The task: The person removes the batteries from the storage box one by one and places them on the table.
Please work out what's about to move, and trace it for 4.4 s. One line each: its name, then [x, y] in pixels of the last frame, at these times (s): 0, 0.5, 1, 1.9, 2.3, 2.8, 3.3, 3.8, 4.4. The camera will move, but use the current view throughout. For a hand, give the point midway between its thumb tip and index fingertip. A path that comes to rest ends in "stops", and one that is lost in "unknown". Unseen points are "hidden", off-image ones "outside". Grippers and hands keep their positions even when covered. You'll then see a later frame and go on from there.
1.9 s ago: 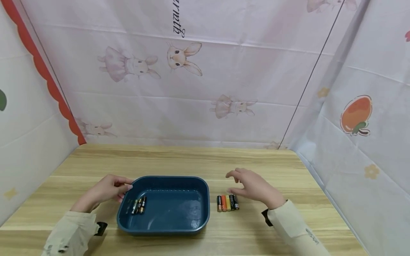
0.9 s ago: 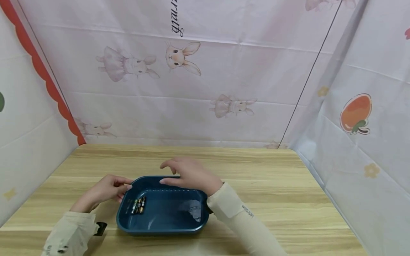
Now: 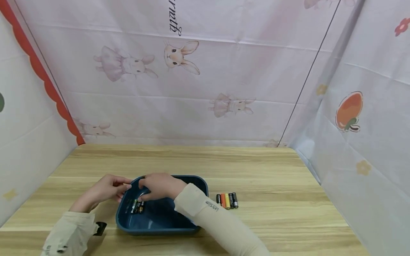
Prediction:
black and gold AA battery: [142, 206] [144, 202] [143, 204] [145, 201] [145, 196] [160, 185] [184, 176] [216, 175] [238, 189]
right hand: [137, 195] [142, 201] [140, 204] [143, 203] [143, 198] [158, 186] [181, 178] [213, 177] [235, 190]

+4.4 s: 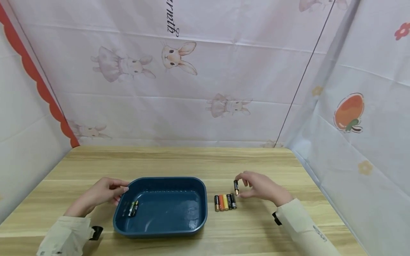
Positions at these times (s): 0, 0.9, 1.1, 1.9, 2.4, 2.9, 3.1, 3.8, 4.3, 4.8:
black and gold AA battery: [236, 187] [237, 200] stops
right hand: [234, 188] [234, 199] [234, 200] [234, 200] [234, 200] [225, 184] [211, 177] [164, 168] [136, 175] [135, 192]

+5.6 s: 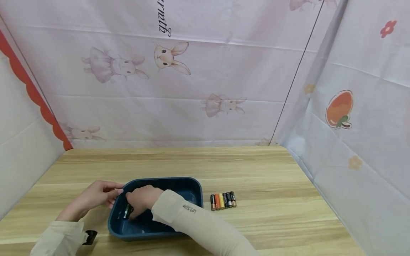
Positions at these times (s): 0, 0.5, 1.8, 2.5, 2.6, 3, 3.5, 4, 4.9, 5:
thin black and copper battery: [130, 210] [129, 211] [149, 200] [162, 187] [165, 185] [182, 178] [207, 172] [227, 173] [236, 198] [236, 198]
right hand: [126, 210] [126, 211] [145, 204] [159, 190] [161, 189] [177, 181] [203, 174] [223, 175] [232, 198] [232, 198]

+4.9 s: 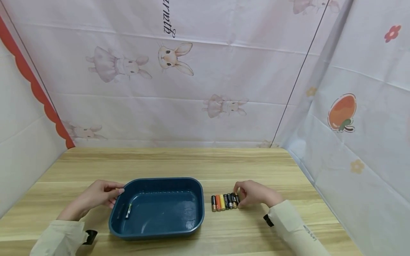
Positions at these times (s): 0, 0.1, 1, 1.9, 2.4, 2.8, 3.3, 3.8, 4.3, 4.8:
right hand: [233, 199] [233, 199] [232, 199] [208, 175] [165, 168] [137, 175] [129, 193] [130, 206] [124, 213] [125, 212]

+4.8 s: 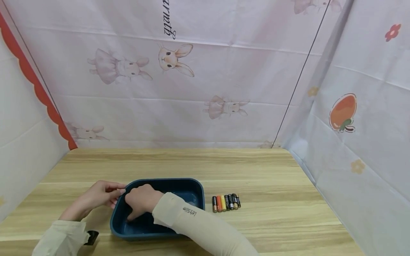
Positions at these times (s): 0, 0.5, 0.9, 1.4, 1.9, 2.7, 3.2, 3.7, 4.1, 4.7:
thin green and silver battery: hidden hidden hidden [152, 193] [159, 183] [191, 171] [213, 172] [238, 185] [245, 194] [245, 201]
right hand: [126, 214] [131, 213] [138, 207] [147, 198] [155, 186] [187, 173] [210, 174] [234, 185] [242, 196] [239, 201]

